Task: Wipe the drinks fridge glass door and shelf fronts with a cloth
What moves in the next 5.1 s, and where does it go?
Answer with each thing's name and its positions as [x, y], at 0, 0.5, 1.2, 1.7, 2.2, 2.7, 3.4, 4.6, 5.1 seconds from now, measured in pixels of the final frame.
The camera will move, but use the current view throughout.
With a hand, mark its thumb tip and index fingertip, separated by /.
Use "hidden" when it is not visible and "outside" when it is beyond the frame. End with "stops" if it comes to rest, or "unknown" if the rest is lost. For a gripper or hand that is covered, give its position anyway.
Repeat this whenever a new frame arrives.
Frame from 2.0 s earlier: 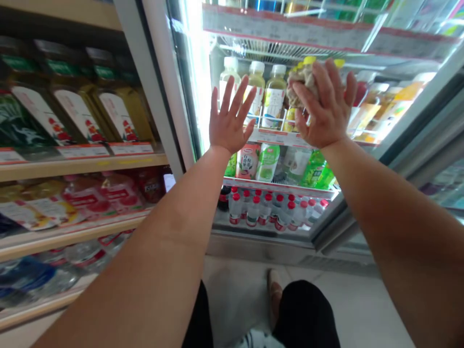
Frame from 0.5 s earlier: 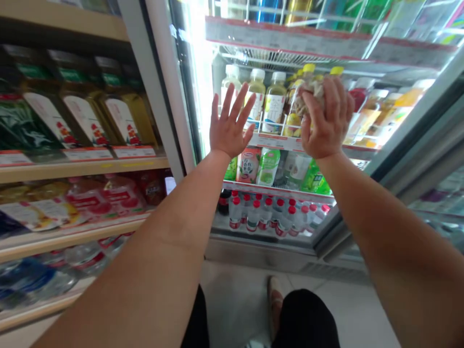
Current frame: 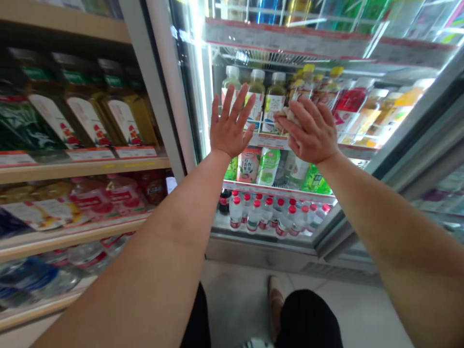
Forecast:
crumpled beige cleaning cloth: [296, 120] [305, 111] [299, 117] [302, 115] [292, 126] [293, 126] [321, 89] [334, 84] [318, 94]
left hand: [255, 127]/[257, 95] [254, 126]/[257, 95] [255, 126]/[257, 96] [254, 126]/[257, 96] [259, 105]/[266, 74] [272, 98]/[290, 61] [272, 99]/[292, 60] [272, 100]/[288, 62] [274, 103]/[291, 61]
right hand: [291, 132]/[281, 115] [298, 130]/[293, 108] [295, 135]/[288, 114] [296, 135]/[290, 114] [286, 142]/[278, 124] [293, 135]/[280, 123] [311, 111]/[305, 86] [321, 108]/[321, 77] [312, 114]/[307, 89]

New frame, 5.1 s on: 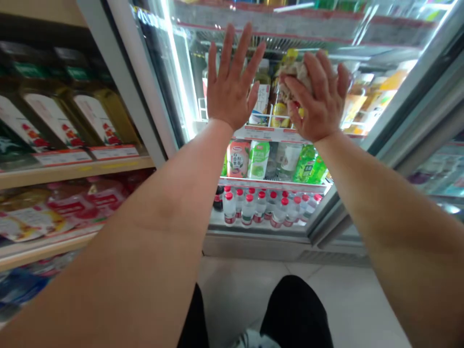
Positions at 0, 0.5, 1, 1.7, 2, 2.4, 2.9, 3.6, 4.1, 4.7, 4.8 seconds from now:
crumpled beige cleaning cloth: [300, 79] [327, 62] [334, 60] [328, 62] [311, 77] [319, 71] [316, 79] [310, 84] [319, 78] [305, 92] [311, 85]
left hand: [256, 91]/[269, 42] [255, 92]/[269, 43] [253, 91]/[270, 43] [255, 92]/[270, 43] [253, 88]/[267, 43] [252, 88]/[268, 45] [254, 93]/[267, 44] [253, 96]/[269, 43] [257, 100]/[269, 41] stops
right hand: [295, 101]/[288, 74] [315, 83]/[317, 56] [317, 84]/[317, 57] [314, 89]/[313, 63] [304, 98]/[300, 72] [301, 100]/[298, 75] [308, 98]/[304, 77] [299, 105]/[291, 88] [307, 101]/[304, 80] [297, 110]/[289, 96] [300, 108]/[293, 94]

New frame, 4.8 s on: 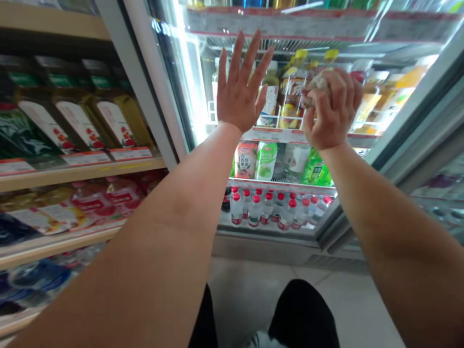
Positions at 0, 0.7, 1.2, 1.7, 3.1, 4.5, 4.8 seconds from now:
crumpled beige cleaning cloth: [321, 87] [331, 86] [327, 91] [324, 87] [343, 17] [313, 62] [328, 47]
left hand: [265, 105]/[283, 46] [261, 92]/[277, 52] [260, 90]/[274, 53] [265, 94]/[276, 51] [262, 92]/[277, 51] [266, 90]/[272, 48] [261, 92]/[271, 50]
right hand: [310, 110]/[302, 96] [322, 105]/[320, 86] [318, 108]/[314, 96] [316, 106]/[311, 90] [334, 41]/outside [300, 86]/[294, 59] [317, 69]/[320, 37]

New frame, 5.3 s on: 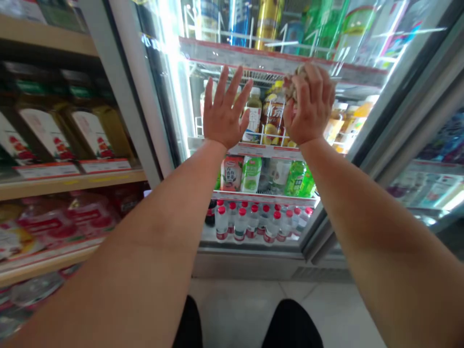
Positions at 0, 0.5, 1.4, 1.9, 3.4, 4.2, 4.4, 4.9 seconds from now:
crumpled beige cleaning cloth: [299, 84] [299, 84] [289, 97] [287, 98] [321, 87] [319, 88] [292, 100] [309, 90]
right hand: [289, 101]/[290, 75] [288, 101]/[289, 74] [282, 111]/[274, 90] [279, 116]/[272, 96] [313, 99]/[313, 77] [316, 97]/[319, 76] [286, 113]/[283, 93] [304, 104]/[305, 78]

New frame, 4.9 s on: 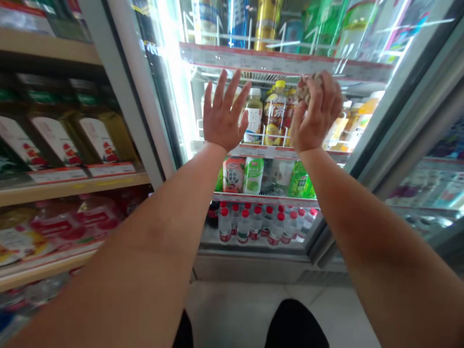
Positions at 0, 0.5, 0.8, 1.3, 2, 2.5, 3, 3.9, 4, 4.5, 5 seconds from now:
crumpled beige cleaning cloth: [310, 89] [294, 99] [294, 100] [301, 97] [297, 101] [307, 97] [240, 98] [246, 110] [249, 105] [250, 95] [242, 67]
left hand: [250, 114]/[252, 84] [250, 116]/[253, 82] [247, 114]/[250, 84] [248, 114]/[250, 85] [247, 113]/[252, 85] [248, 113]/[252, 86] [248, 112]/[246, 84] [245, 121]/[266, 109] [245, 112]/[269, 107] [254, 119]/[268, 99] [237, 90]/[248, 65]
right hand: [305, 104]/[306, 78] [289, 114]/[284, 92] [287, 116]/[285, 95] [290, 113]/[289, 91] [287, 116]/[286, 96] [301, 106]/[305, 84] [254, 88]/[266, 38] [291, 117]/[301, 85] [291, 117]/[301, 85] [294, 119]/[300, 89] [296, 121]/[300, 91]

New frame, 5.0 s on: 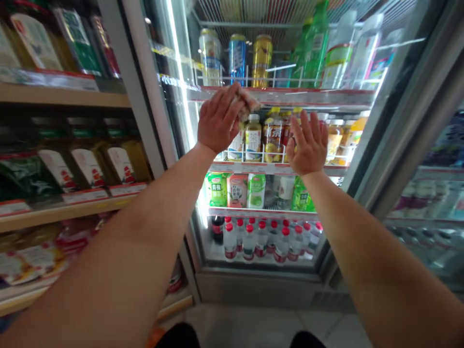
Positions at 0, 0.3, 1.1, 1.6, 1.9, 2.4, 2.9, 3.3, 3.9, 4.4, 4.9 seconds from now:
crumpled beige cleaning cloth: [240, 103] [235, 102] [227, 90] [252, 118] [235, 96] [253, 117] [235, 98] [251, 116] [247, 109] [243, 106] [239, 105]
left hand: [237, 121]/[245, 102] [239, 122]/[246, 101] [239, 120]/[244, 94] [248, 137]/[259, 119] [243, 125]/[248, 99] [248, 135]/[259, 117] [243, 127]/[250, 103] [246, 135]/[256, 118] [243, 132]/[254, 114] [242, 131]/[250, 108] [243, 135]/[250, 113]

